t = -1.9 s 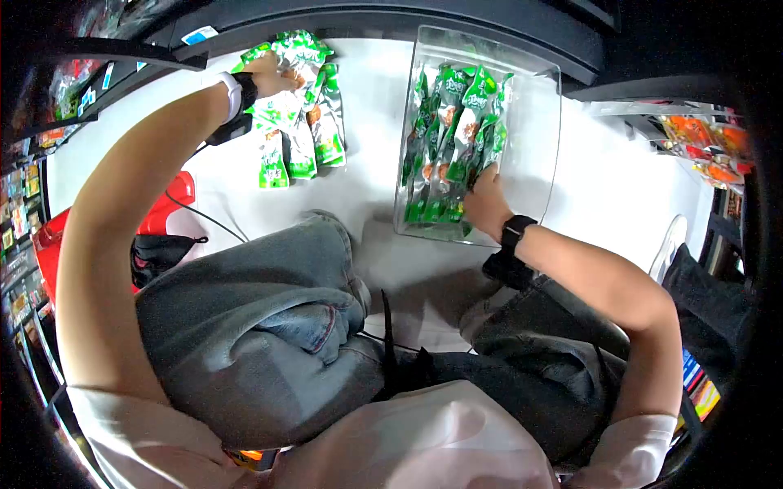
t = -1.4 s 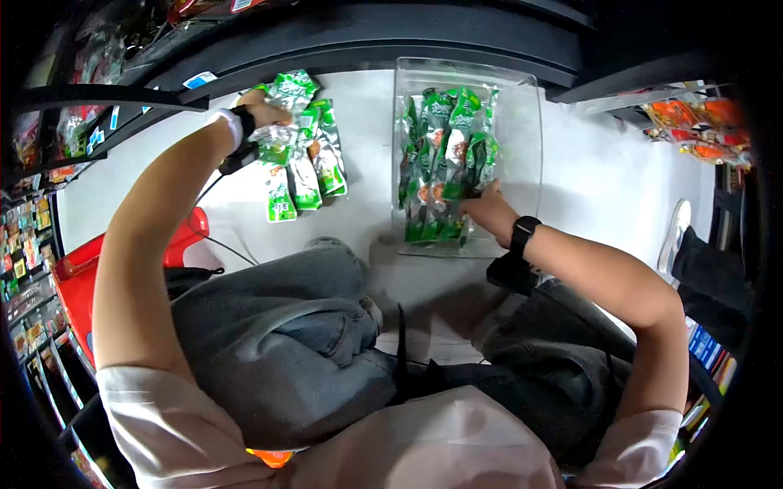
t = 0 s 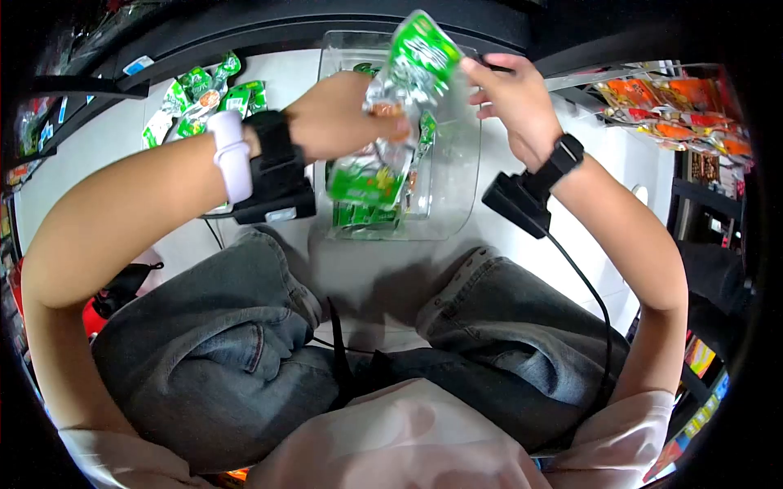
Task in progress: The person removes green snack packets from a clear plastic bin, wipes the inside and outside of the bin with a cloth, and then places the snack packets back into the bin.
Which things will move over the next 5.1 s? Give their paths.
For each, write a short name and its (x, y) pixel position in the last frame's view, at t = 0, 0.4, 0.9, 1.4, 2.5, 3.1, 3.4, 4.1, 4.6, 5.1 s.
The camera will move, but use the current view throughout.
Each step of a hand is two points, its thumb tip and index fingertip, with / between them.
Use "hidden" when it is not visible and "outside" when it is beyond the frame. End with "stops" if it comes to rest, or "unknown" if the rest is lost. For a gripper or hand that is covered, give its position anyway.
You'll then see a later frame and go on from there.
green snack packet: (391, 116) (458, 146) (424, 108) (412, 116) (426, 110) hidden hidden hidden hidden hidden
green snack packet: hidden hidden hidden hidden (216, 105) (376, 118) (445, 124) (431, 159) (424, 157) (414, 167)
left hand: (409, 128)/(390, 121) (405, 191)/(416, 157) (388, 185)/(400, 179) (289, 41)/(297, 32) (210, 93)/(212, 84) (349, 45)/(350, 28) (415, 42)/(438, 19) (387, 182)/(398, 177) (380, 167)/(400, 153) (211, 105)/(209, 99)
right hand: (458, 57)/(476, 63) (456, 121)/(458, 135) (419, 127)/(432, 129) (410, 117)/(409, 114) (421, 118)/(442, 99) (387, 156)/(400, 109) (451, 131)/(434, 117) (431, 187)/(437, 165) (411, 223)/(423, 200) (431, 194)/(432, 169)

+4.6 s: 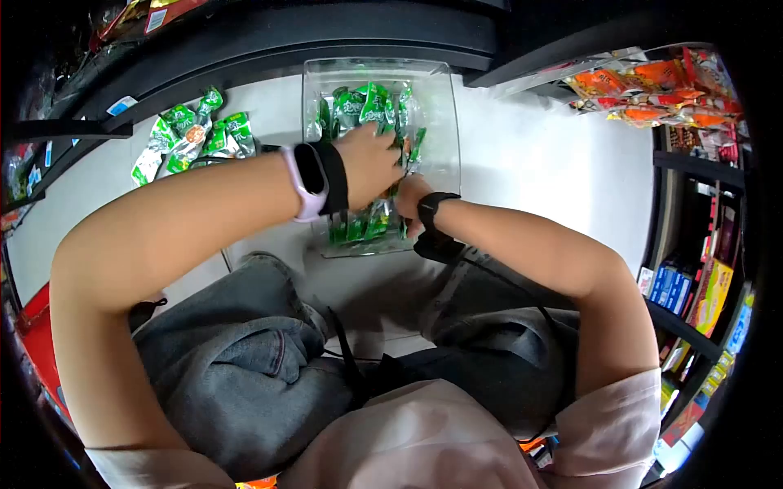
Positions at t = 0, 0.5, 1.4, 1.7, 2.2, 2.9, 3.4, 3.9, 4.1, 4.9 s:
green snack packet: (409, 171) (400, 187) stops
green snack packet: (242, 166) (242, 166) (258, 144) (228, 86) (368, 160) (459, 154) (440, 135) (411, 129) (412, 129) (412, 117)
left hand: (369, 186)/(386, 170) (200, 141)/(197, 135) (218, 119)/(213, 113) (185, 30)/(190, 38) (340, 89)/(341, 115) (389, 219)/(413, 204) (375, 213)/(404, 211) (373, 215)/(405, 215) (373, 218)/(402, 218) (373, 255)/(396, 237)
right hand: (403, 233)/(411, 210) (419, 205)/(417, 181) (413, 202)/(411, 184) (394, 150)/(391, 122) (371, 198)/(393, 107) (455, 158)/(458, 150) (456, 146)/(439, 126) (413, 155)/(417, 131) (403, 160)/(419, 120) (398, 165)/(426, 132)

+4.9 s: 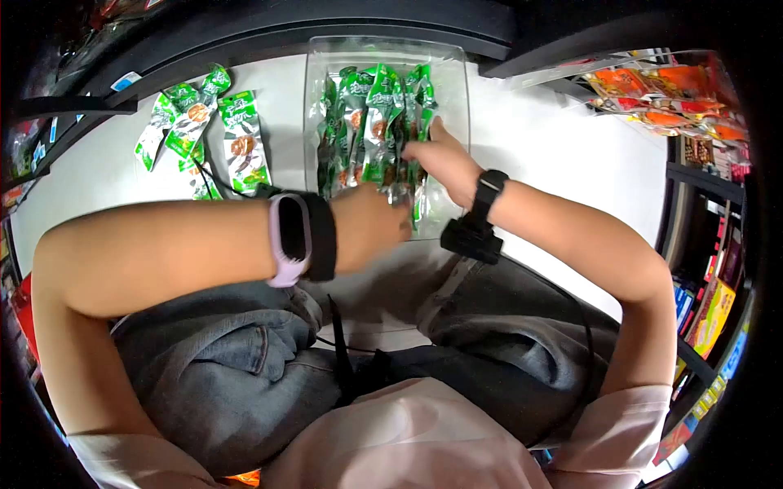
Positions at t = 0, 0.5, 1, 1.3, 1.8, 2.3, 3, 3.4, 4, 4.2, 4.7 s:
green snack packet: (197, 112) (197, 112) (206, 113) (206, 113) (241, 147) (338, 197) (361, 154) (359, 142) (338, 124) (335, 122) (342, 125)
left hand: (370, 243)/(396, 226) (188, 108)/(187, 103) (215, 120)/(189, 108) (213, 120)/(192, 118) (236, 164)/(248, 135) (313, 237)/(327, 211) (345, 204)/(343, 167) (323, 187)/(333, 154) (246, 148)/(250, 142) (249, 149)/(252, 144) (248, 147)/(242, 146)
right hand: (404, 150)/(436, 118) (399, 204)/(403, 151) (395, 197)/(404, 145) (405, 189)/(408, 139) (364, 175)/(369, 139) (381, 138)/(351, 160) (359, 170)/(361, 175) (330, 145)/(340, 154) (332, 125)/(339, 138) (328, 124)/(338, 134) (354, 134)/(364, 88)

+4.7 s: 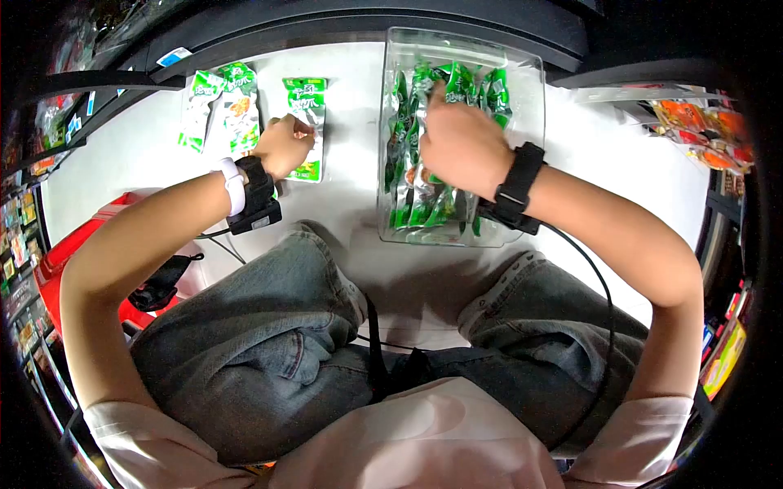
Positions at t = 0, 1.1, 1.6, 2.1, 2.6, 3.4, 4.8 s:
green snack packet: (418, 122) (426, 85) stops
green snack packet: (305, 128) (302, 127) (382, 123) (439, 169) (418, 172) (423, 171) (441, 186)
green snack packet: (237, 106) (237, 106) (237, 106) (237, 106) (237, 106) (241, 99) (485, 120)
green snack packet: (258, 173) (258, 173) (258, 173) (258, 173) (258, 173) (270, 163) (368, 195)
left hand: (312, 133)/(304, 131) (305, 131)/(289, 125) (373, 140)/(377, 105) (261, 137)/(246, 137) (264, 142)/(238, 153) (239, 124)/(233, 115) (362, 151)/(373, 135)
right hand: (435, 136)/(446, 88) (441, 186)/(440, 181) (419, 185)/(424, 162) (443, 170)/(454, 174) (426, 171)/(463, 198) (446, 170)/(466, 181) (506, 122)/(507, 117)

